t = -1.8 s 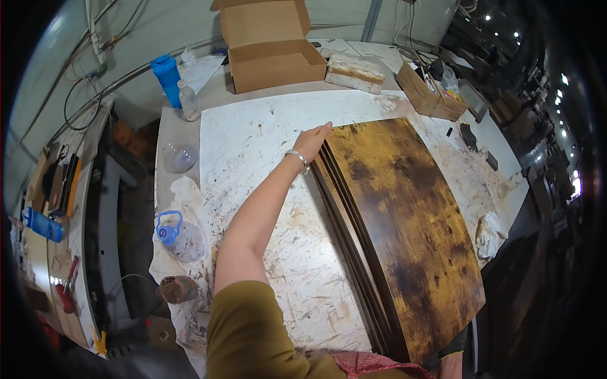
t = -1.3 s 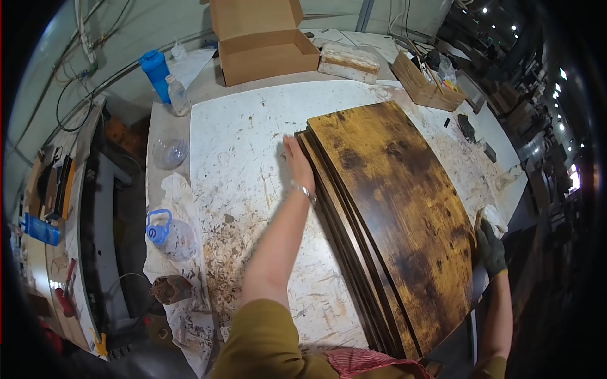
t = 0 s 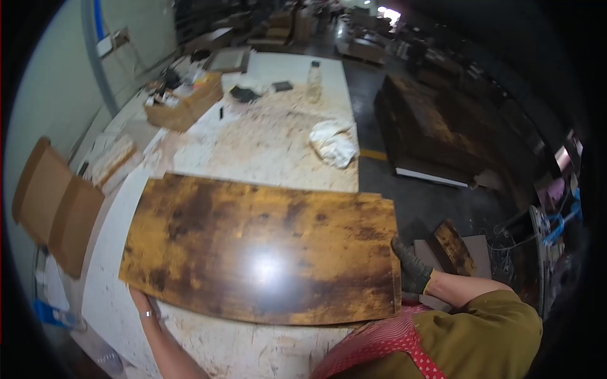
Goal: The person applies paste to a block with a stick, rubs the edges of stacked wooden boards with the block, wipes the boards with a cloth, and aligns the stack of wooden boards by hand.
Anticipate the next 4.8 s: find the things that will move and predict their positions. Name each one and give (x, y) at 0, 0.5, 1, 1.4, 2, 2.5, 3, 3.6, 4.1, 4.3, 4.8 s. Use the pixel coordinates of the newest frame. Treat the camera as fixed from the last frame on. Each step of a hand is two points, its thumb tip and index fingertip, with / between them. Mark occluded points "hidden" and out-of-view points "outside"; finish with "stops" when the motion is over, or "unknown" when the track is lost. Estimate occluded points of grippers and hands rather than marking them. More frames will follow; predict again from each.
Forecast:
stack of rustic brown wooden boards: (258, 254) (275, 253) (275, 251) (274, 230) (273, 204) (267, 208) (281, 210) (310, 197) (297, 200) (299, 204) (290, 229)
left hand: (134, 271)/(139, 265) (130, 280)/(138, 273) (146, 321)/(154, 315) (182, 368)/(188, 359) outside (227, 375)/(231, 364) (224, 376)/(224, 367) (162, 329)/(156, 332) (235, 165)/(241, 187) (237, 167)/(242, 188) (173, 241)/(163, 248)
right hand: (394, 238)/(372, 252) (389, 239)/(371, 248) (355, 202)/(343, 212) (313, 152)/(299, 165) (340, 135)/(331, 125) (291, 115)/(283, 123) (305, 126)/(296, 142) (331, 128)/(324, 134) (357, 188)/(357, 195) (360, 196)/(360, 202) (364, 130)/(354, 133)

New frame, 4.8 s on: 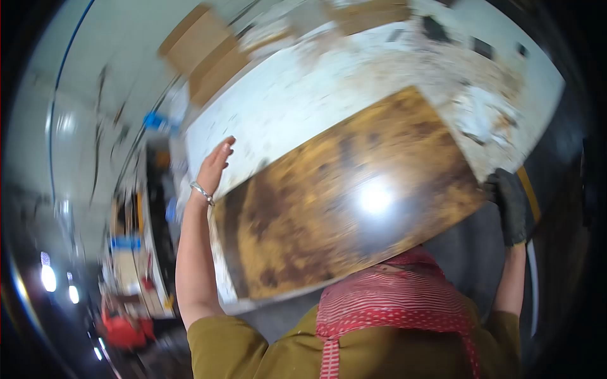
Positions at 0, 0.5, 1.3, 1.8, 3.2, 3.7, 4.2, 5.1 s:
stack of rustic brown wooden boards: (341, 194) (318, 207) (325, 202) (323, 206) (331, 209) (345, 197) (324, 194) (343, 181)
left hand: (228, 148)/(233, 142) (236, 273)/(255, 264) (276, 292)/(265, 283) (279, 289)/(266, 284) (233, 256)/(224, 248) (232, 257)/(223, 245) (252, 265)/(240, 254) (253, 263)/(239, 255)
right hand: (499, 186)/(492, 175) (487, 166)/(477, 158) (477, 182)/(478, 168) (460, 204)/(465, 182) (459, 180)/(462, 155) (458, 186)/(464, 157) (455, 178)/(460, 156) (454, 189)/(458, 168)

